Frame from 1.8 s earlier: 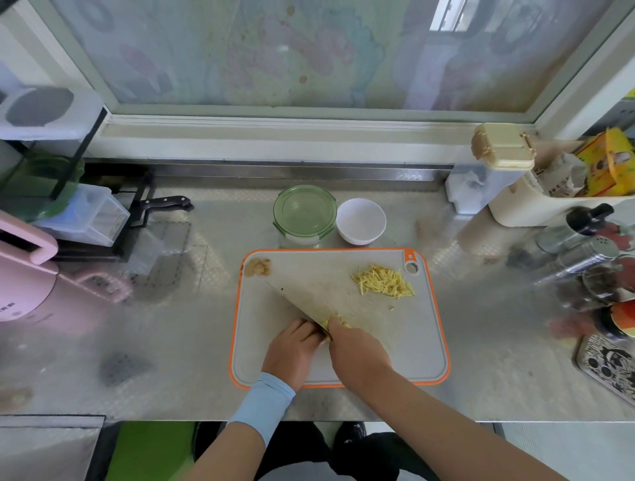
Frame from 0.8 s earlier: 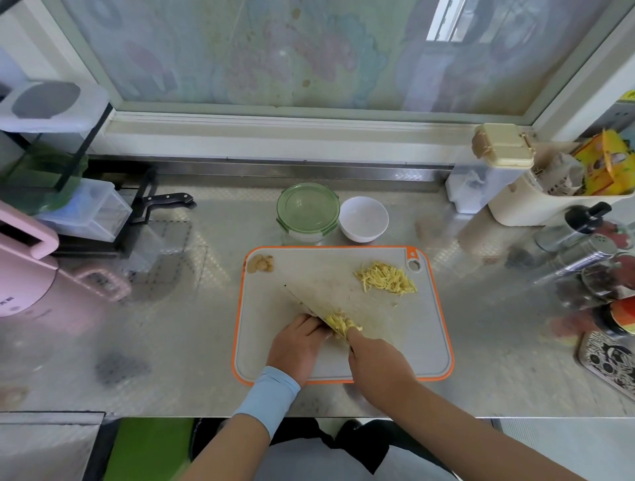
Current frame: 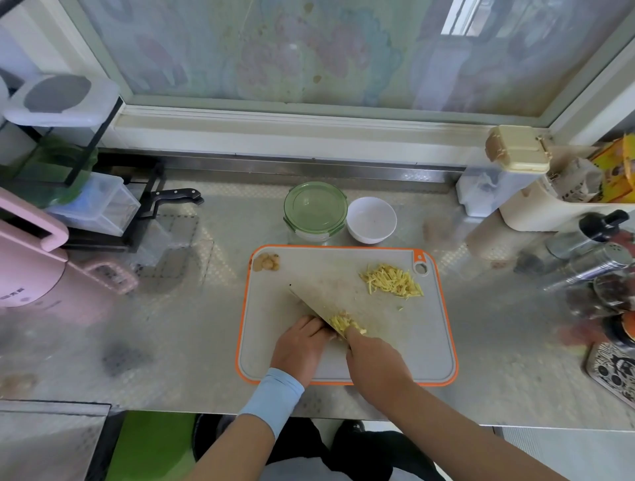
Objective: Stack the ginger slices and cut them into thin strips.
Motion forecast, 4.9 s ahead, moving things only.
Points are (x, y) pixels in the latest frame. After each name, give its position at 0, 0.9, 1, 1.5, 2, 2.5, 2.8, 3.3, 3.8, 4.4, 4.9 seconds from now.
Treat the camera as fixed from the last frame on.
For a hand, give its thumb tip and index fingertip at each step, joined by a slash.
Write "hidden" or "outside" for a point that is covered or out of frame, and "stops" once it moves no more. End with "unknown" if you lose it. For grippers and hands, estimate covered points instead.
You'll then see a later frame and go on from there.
right hand: (357, 348)/(352, 344) (348, 341)/(343, 335) (349, 340)/(344, 334) (359, 347)/(358, 345) (353, 339)/(347, 333) (372, 364)/(363, 353) (348, 342)/(342, 331) (360, 354)/(353, 343) (357, 347)/(359, 348) (346, 342)/(343, 332) (355, 346)/(353, 345)

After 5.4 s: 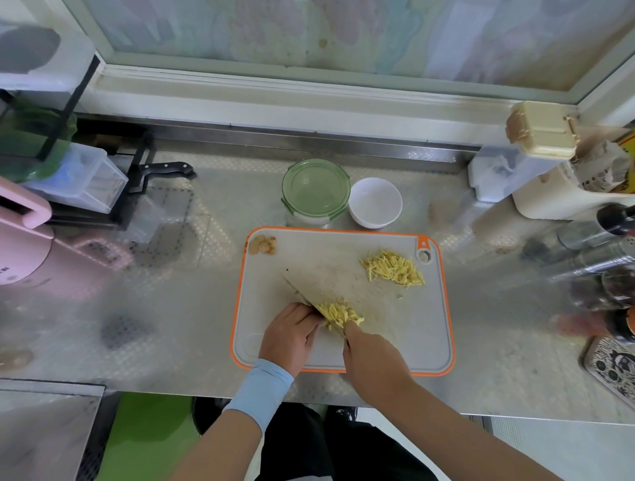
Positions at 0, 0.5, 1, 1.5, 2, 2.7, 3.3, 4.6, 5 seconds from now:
steel kitchen knife: (316, 309) (313, 306) (304, 298) (305, 299) (308, 304) (311, 307) (313, 310) (307, 303) (316, 313)
right hand: (358, 347)/(353, 339) (352, 338)/(352, 339) (339, 327)/(333, 319) (342, 331)/(339, 328) (343, 335)/(338, 325) (349, 340)/(346, 331) (355, 344)/(350, 338) (344, 334)/(339, 325) (358, 346)/(352, 336)

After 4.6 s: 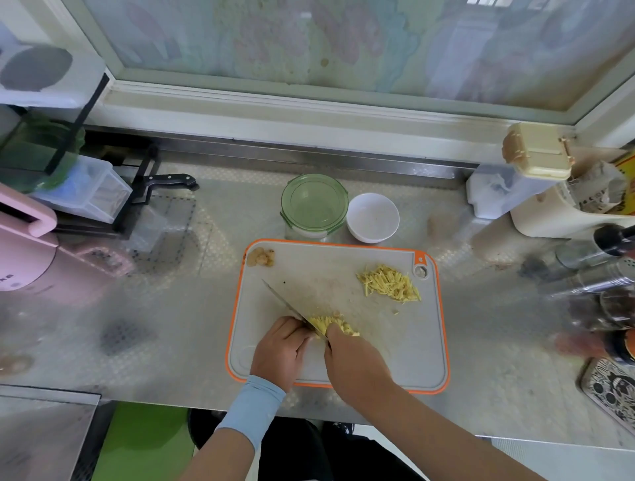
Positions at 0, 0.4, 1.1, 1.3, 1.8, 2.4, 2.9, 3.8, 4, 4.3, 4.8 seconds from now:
steel kitchen knife: (302, 316) (311, 327) (310, 327) (302, 320) (306, 323) (295, 312) (305, 325) (309, 328) (305, 324) (291, 310) (302, 324)
right hand: (338, 349)/(333, 340) (352, 361)/(345, 351) (351, 362)/(345, 346) (338, 351)/(333, 341) (342, 354)/(342, 352) (328, 341)/(325, 333) (346, 359)/(344, 355) (348, 361)/(347, 359) (343, 357)/(338, 350) (324, 340)/(319, 334) (343, 356)/(342, 354)

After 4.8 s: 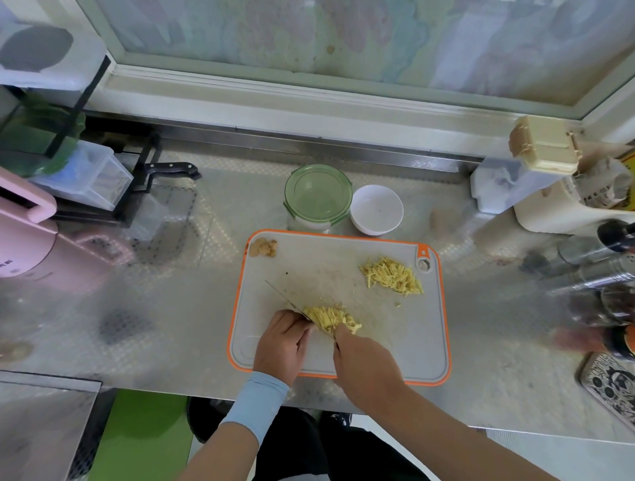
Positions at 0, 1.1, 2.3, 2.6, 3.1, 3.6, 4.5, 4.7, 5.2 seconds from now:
steel kitchen knife: (305, 314) (305, 319) (294, 308) (298, 313) (290, 303) (307, 320) (300, 320) (291, 313) (288, 313)
right hand: (346, 347)/(344, 344) (345, 350)/(339, 343) (330, 338)/(326, 334) (340, 345)/(336, 339) (324, 332)/(319, 324) (342, 351)/(342, 348) (344, 354)/(337, 341) (328, 343)/(321, 333) (332, 344)/(324, 338)

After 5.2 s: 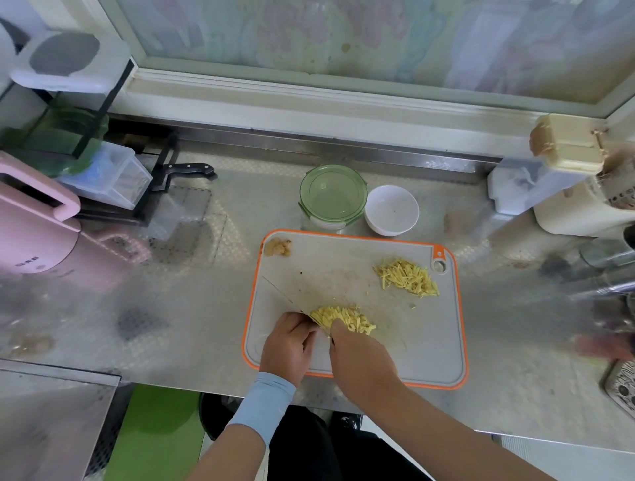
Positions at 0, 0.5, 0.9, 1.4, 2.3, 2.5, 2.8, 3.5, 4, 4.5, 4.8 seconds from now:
right hand: (347, 344)/(339, 338) (335, 336)/(329, 331) (358, 357)/(353, 350) (333, 335)/(326, 324) (333, 335)/(328, 331) (350, 348)/(345, 345) (341, 345)/(336, 340) (350, 355)/(342, 339) (340, 344)/(335, 338) (333, 340)/(327, 333) (338, 343)/(334, 341)

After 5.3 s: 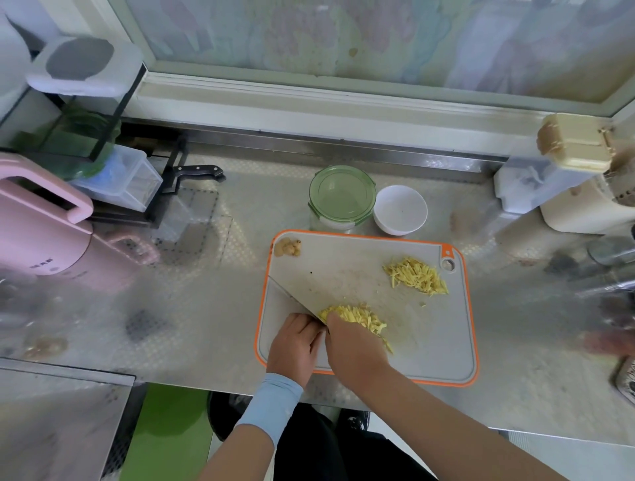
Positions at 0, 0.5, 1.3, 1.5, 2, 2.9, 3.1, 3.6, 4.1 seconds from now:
steel kitchen knife: (305, 307) (321, 322) (321, 324) (313, 317) (320, 322) (318, 321) (308, 313) (316, 323) (305, 312)
right hand: (343, 336)/(336, 332) (367, 359)/(357, 344) (366, 358)/(360, 348) (356, 354)/(347, 343) (366, 358)/(359, 353) (365, 360)/(358, 350) (348, 344)/(342, 341) (364, 360)/(353, 345) (341, 340)/(338, 339)

